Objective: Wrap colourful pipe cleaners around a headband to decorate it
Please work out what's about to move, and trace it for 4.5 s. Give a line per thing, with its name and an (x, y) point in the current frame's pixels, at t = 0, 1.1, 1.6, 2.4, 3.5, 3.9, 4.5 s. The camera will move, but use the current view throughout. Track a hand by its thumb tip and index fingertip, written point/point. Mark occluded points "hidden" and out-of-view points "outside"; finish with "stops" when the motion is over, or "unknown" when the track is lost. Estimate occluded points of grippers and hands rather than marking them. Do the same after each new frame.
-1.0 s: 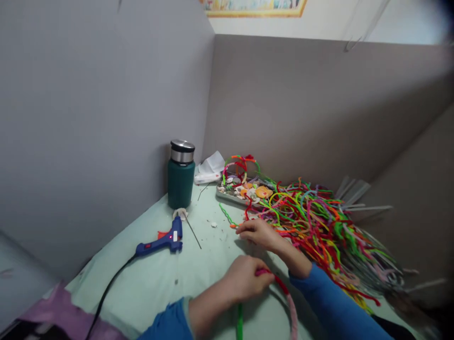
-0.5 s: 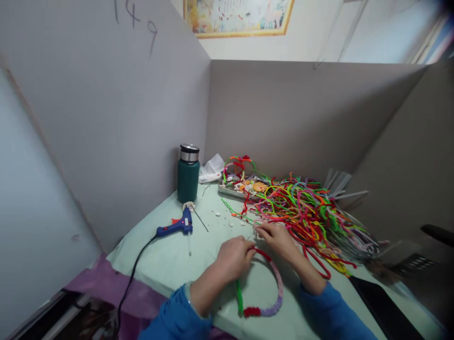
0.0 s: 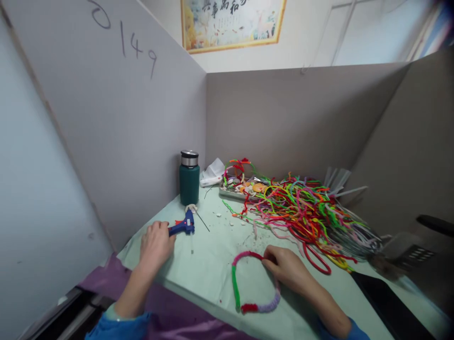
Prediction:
headband wrapped in colourful pipe cleaners: (255, 282) (241, 267) (240, 253) (237, 231) (234, 226) stops
blue hot glue gun: (182, 226) (197, 207) (276, 232) (278, 227) (272, 236) stops
twisted green pipe cleaner: (231, 210) (223, 209) stops
left hand: (173, 232)/(168, 226) (191, 219)/(192, 215) (251, 251)/(257, 241) (230, 212)/(231, 209) (227, 216)/(228, 217) stops
right hand: (266, 259)/(267, 262) (239, 222)/(235, 221) (263, 240)/(254, 233) (265, 235)/(260, 233) (264, 242)/(259, 256) (260, 238)/(256, 253) (263, 240)/(259, 254)

